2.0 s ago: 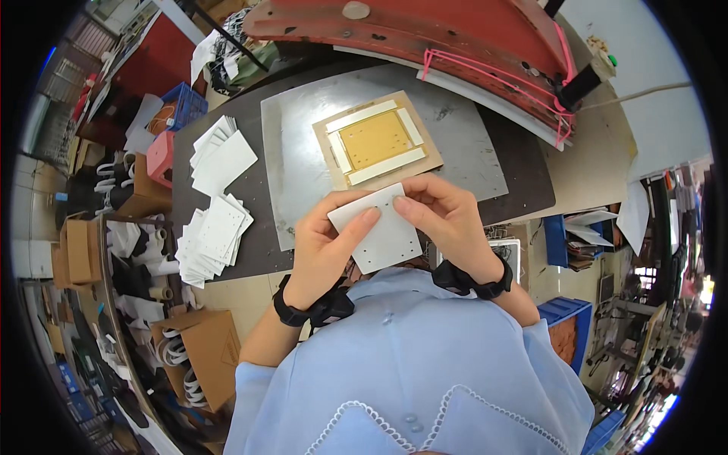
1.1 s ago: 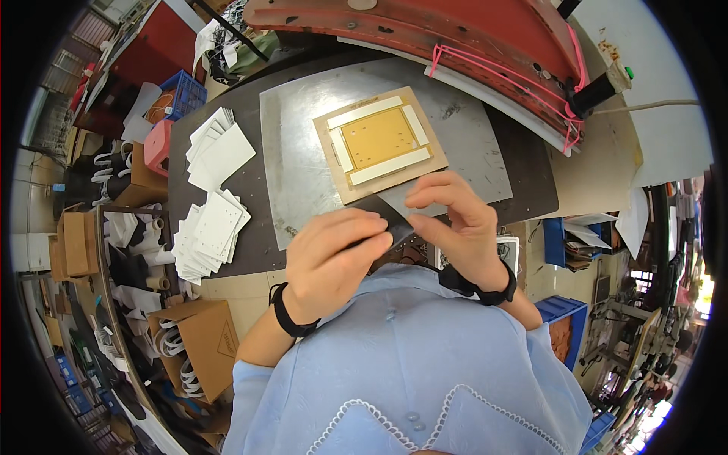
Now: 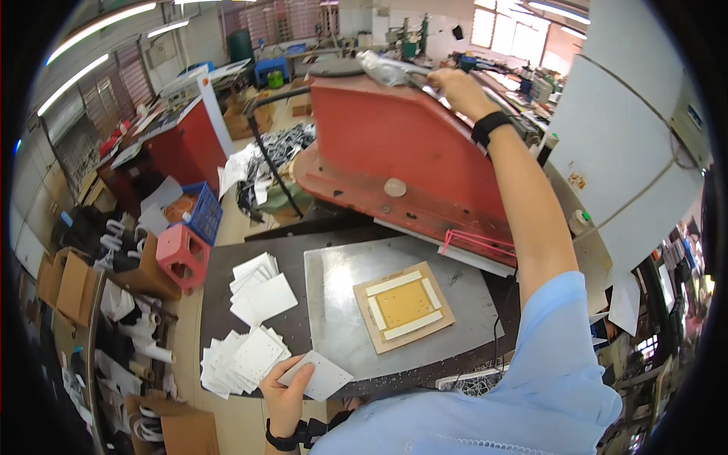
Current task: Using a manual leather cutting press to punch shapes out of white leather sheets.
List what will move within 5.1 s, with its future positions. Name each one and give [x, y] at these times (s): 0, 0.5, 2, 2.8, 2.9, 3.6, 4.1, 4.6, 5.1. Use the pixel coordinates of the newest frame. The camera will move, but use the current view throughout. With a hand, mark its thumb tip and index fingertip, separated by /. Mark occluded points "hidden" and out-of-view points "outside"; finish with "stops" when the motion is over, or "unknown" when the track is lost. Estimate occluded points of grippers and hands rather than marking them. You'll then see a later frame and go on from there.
white punched leather piece: [317, 375] [319, 378] [387, 381] [269, 351] [269, 351] [259, 353] stops
wooden-handled awl: [430, 75] hidden [430, 374] [489, 222] [485, 207] [439, 83] [441, 86] stops
left hand: [310, 367]/[305, 357] [304, 368]/[301, 362] [382, 364]/[383, 350] [268, 348]/[270, 331] [264, 347]/[267, 329] [277, 375]/[269, 360] [318, 367]/[315, 351] [375, 375]/[377, 362] [349, 403]/[346, 391]
right hand: [440, 84]/[429, 81] [477, 87]/[471, 78] [407, 373]/[406, 363] [499, 234]/[476, 218] [492, 219]/[473, 200] [441, 88]/[434, 88] [460, 100]/[459, 95] [505, 260]/[499, 239] [504, 162]/[502, 158]

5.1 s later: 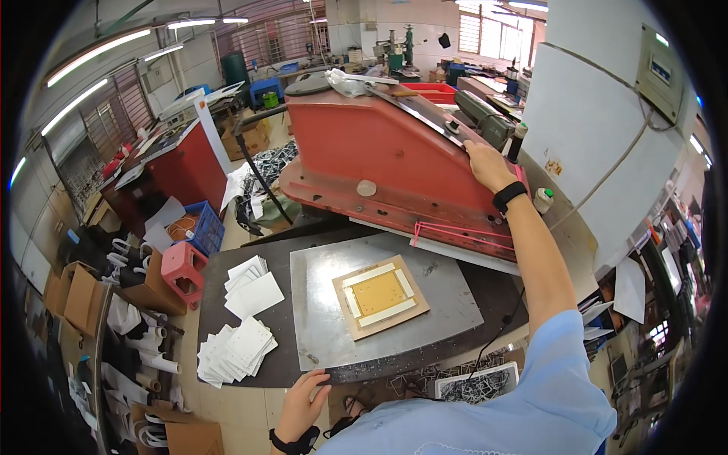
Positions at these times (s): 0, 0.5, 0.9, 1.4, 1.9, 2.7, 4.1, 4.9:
long steel ruler: [419, 117] [419, 117] [434, 121] [454, 132] [447, 129] [440, 128] [447, 141] [316, 307]
left hand: [330, 389]/[327, 377] [332, 388]/[329, 377] [338, 381]/[337, 369] [341, 380]/[341, 368] [347, 376]/[346, 364] [349, 370]/[348, 359] [351, 363]/[352, 351] [315, 309]/[327, 302]
right hand: [471, 154]/[469, 151] [469, 160]/[469, 158] [467, 164]/[468, 163] [488, 171]/[489, 167] [472, 174]/[480, 172] [476, 175]/[480, 175] [476, 199]/[469, 201] [465, 192]/[475, 169]

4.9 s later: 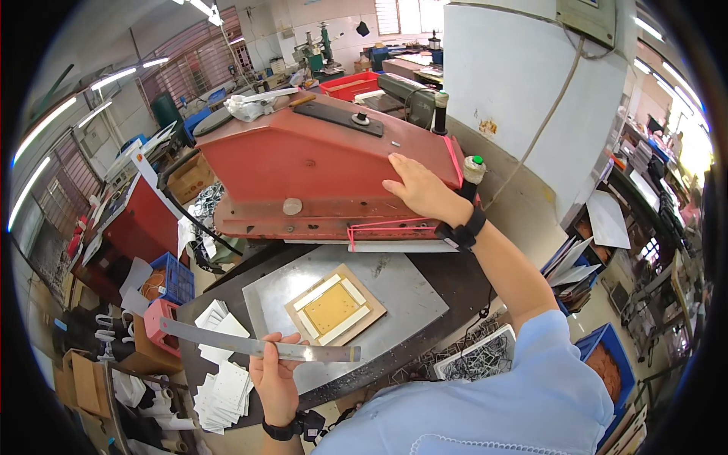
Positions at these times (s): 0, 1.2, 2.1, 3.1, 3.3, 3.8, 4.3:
long steel ruler: [259, 347] [251, 366] [508, 316] hidden hidden hidden hidden
left hand: [264, 347]/[275, 336] [275, 365]/[287, 354] [436, 359]/[446, 352] [532, 413]/[534, 410] [528, 404]/[531, 402] [518, 410]/[519, 407] [525, 422]/[525, 420]
right hand: [386, 185]/[392, 157] [383, 172]/[398, 145] [500, 402]/[483, 402] unknown

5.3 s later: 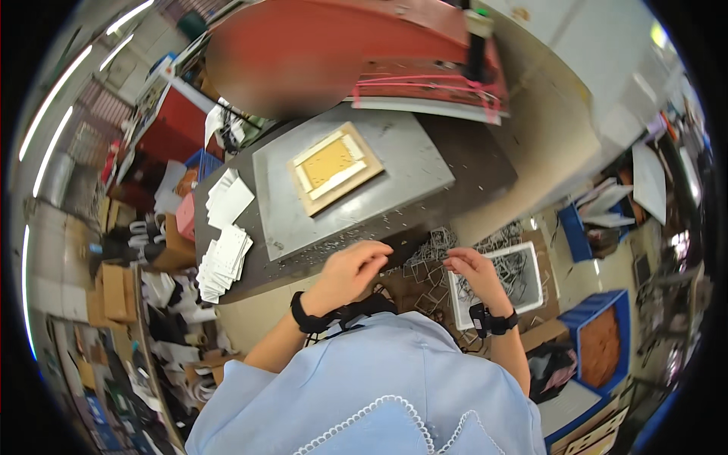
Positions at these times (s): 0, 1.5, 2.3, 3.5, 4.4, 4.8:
wooden cutting die with yellow centre: [332, 165] [339, 236] [326, 210] [309, 166] stops
left hand: [382, 260]/[386, 250] [318, 287]/[304, 267] [297, 257]/[295, 238] [270, 175]/[270, 170] [286, 180]/[268, 165] [301, 190]/[262, 165]
right hand: [456, 261]/[452, 255] [401, 253]/[398, 227] [396, 209]/[389, 194] [348, 165]/[361, 118] stops

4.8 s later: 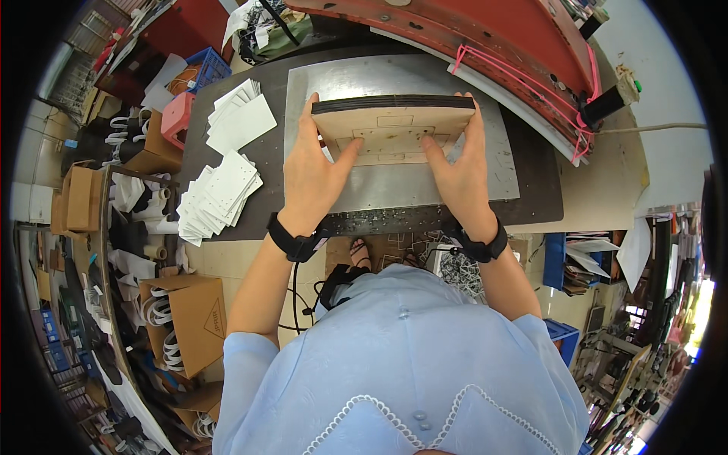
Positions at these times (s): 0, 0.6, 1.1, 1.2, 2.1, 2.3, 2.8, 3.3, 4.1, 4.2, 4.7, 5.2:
wooden cutting die with yellow centre: [394, 130] [393, 130] [404, 191] [401, 142] [416, 177] [425, 253] [403, 203] [400, 193] [386, 197] stops
left hand: [356, 145]/[313, 96] [347, 140]/[313, 97] [329, 226]/[334, 204] [325, 184]/[331, 160] [339, 216]/[348, 196] [341, 280]/[349, 266] [336, 252]/[335, 228] [351, 243]/[363, 235] [341, 240]/[351, 241] [340, 240]/[350, 240] [336, 235]/[345, 237] [330, 230]/[340, 243]
right hand: [428, 140]/[468, 96] [452, 131]/[467, 97] [463, 219]/[470, 186] [455, 185]/[464, 150] [471, 209]/[475, 180] [483, 285]/[485, 252] [458, 237]/[456, 221] [464, 232]/[449, 229] [443, 229]/[429, 237] [443, 229]/[429, 237] [440, 228]/[428, 236] [443, 220]/[430, 231]

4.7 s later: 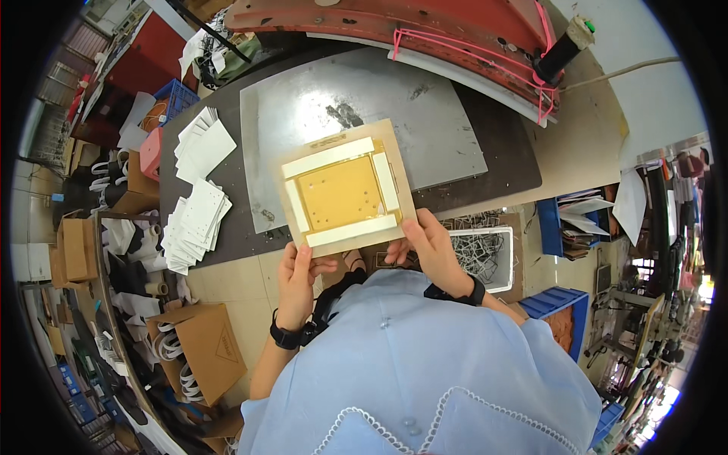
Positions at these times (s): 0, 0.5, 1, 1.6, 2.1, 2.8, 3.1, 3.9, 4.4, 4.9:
wooden cutting die with yellow centre: [344, 191] [345, 196] [331, 141] [323, 132] [324, 128] [320, 125] [326, 148] [313, 175] [290, 169] [291, 176]
left hand: [305, 243]/[317, 244] [296, 240]/[311, 251] [251, 137]/[252, 162] [285, 153]/[256, 128] [287, 150]/[257, 123] [288, 135]/[252, 104] [273, 132]/[244, 94] [258, 156]/[248, 135] [246, 160]/[236, 146] [248, 171]/[236, 159]
right hand: [406, 218]/[398, 228] [406, 209]/[397, 222] [411, 91]/[406, 124] [362, 125]/[388, 86] [364, 124]/[388, 84] [374, 106]/[385, 86] [381, 107]/[392, 101] [365, 139]/[369, 125] outside outside

